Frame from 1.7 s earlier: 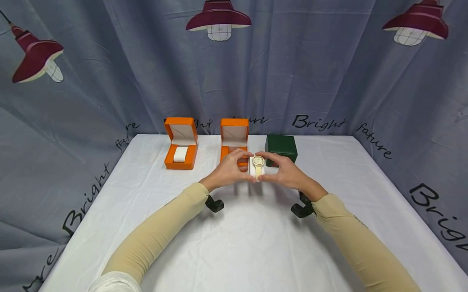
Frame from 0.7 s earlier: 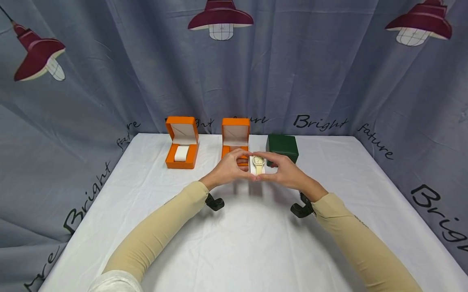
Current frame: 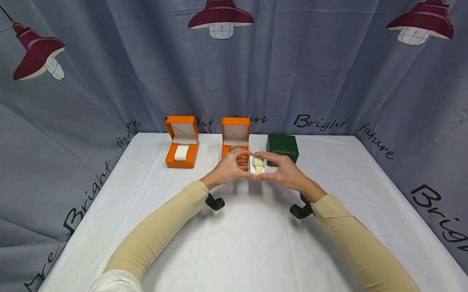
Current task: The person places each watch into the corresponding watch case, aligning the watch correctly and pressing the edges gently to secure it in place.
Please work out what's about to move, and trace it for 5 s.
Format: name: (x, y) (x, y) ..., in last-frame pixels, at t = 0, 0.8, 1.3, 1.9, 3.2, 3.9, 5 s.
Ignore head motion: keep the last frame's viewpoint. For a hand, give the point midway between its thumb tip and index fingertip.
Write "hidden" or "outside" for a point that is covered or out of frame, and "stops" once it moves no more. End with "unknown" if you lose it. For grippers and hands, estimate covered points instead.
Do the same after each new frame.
cream watch on white cushion: (257, 165) (257, 165) (255, 164) (250, 163) (237, 152) stops
left hand: (261, 166) (260, 165) (259, 163) (254, 163) (241, 151) stops
right hand: (261, 167) (262, 164) (260, 165) (254, 164) (240, 151) stops

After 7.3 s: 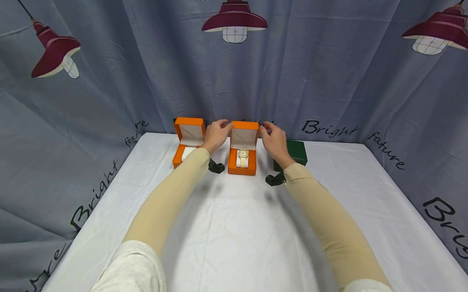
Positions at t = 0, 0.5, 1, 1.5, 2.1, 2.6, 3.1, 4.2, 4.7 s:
orange watch box: (244, 149) (243, 149) (243, 150) (243, 153) (243, 156) (243, 157) (242, 158) (256, 154) (262, 153)
left hand: (236, 121) (241, 123) (241, 126) (240, 133) (240, 143) (240, 154) (239, 160) (253, 154) (259, 153)
right hand: (268, 124) (264, 123) (264, 127) (263, 135) (263, 145) (262, 154) (261, 162) (273, 158) (279, 156)

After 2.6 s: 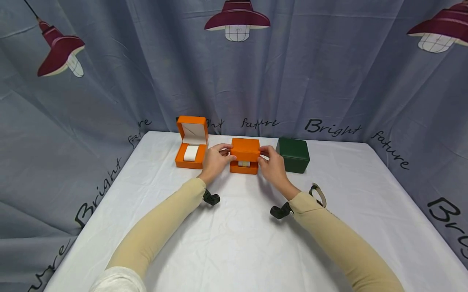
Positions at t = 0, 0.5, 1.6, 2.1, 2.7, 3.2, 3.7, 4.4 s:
orange watch box: (245, 156) (244, 157) (258, 153) (264, 152) stops
left hand: (242, 152) (241, 159) (255, 153) (261, 152) (259, 152) (241, 151) (221, 148) (186, 143)
right hand: (265, 153) (263, 161) (275, 157) (281, 155) (279, 155) (257, 153) (235, 157) (223, 159)

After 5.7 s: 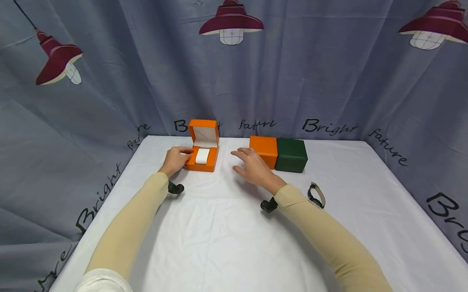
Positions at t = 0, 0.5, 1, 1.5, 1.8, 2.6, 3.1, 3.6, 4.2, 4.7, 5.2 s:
orange watch box: (203, 147) (212, 147) (222, 148) (227, 149) stops
white watch cushion: (202, 156) (212, 156) (222, 158) (228, 159) stops
left hand: (198, 153) (208, 155) (217, 157) (222, 158) (224, 157) (231, 158) stops
right hand: (238, 161) (248, 162) (262, 166) (254, 166) (245, 163) (235, 159) (234, 159) (234, 159) (234, 158) (235, 158) (236, 154)

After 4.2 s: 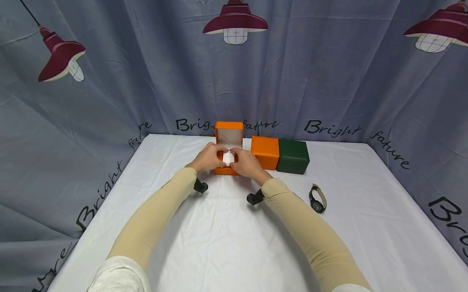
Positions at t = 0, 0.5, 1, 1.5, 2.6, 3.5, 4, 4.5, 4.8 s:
white watch cushion: (228, 158) (228, 159) (228, 157) (228, 154) (227, 157) (241, 163) (247, 167) (251, 170) (252, 171)
left hand: (234, 159) (235, 160) (234, 159) (233, 154) (232, 156) (245, 164) (251, 169) (255, 171) (256, 172)
right hand: (236, 158) (237, 158) (238, 154) (238, 155) (241, 159) (271, 176) (298, 185) (311, 194) (316, 200)

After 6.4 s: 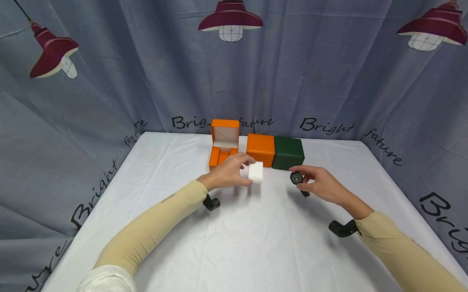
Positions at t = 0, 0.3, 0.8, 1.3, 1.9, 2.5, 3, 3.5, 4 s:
white watch cushion: (255, 171) (258, 173) (260, 172) (261, 174) (264, 177) (263, 177) (262, 174) (261, 169) (259, 167)
black wristwatch: (298, 180) (290, 175) (278, 170) (274, 169) (273, 170) (271, 170) (269, 167) (266, 162) (262, 158)
left hand: (260, 173) (263, 174) (265, 174) (266, 175) (268, 178) (267, 177) (267, 175) (266, 170) (265, 165)
right hand: (299, 179) (291, 172) (280, 167) (277, 164) (277, 164) (279, 164) (278, 161) (277, 164) (273, 166)

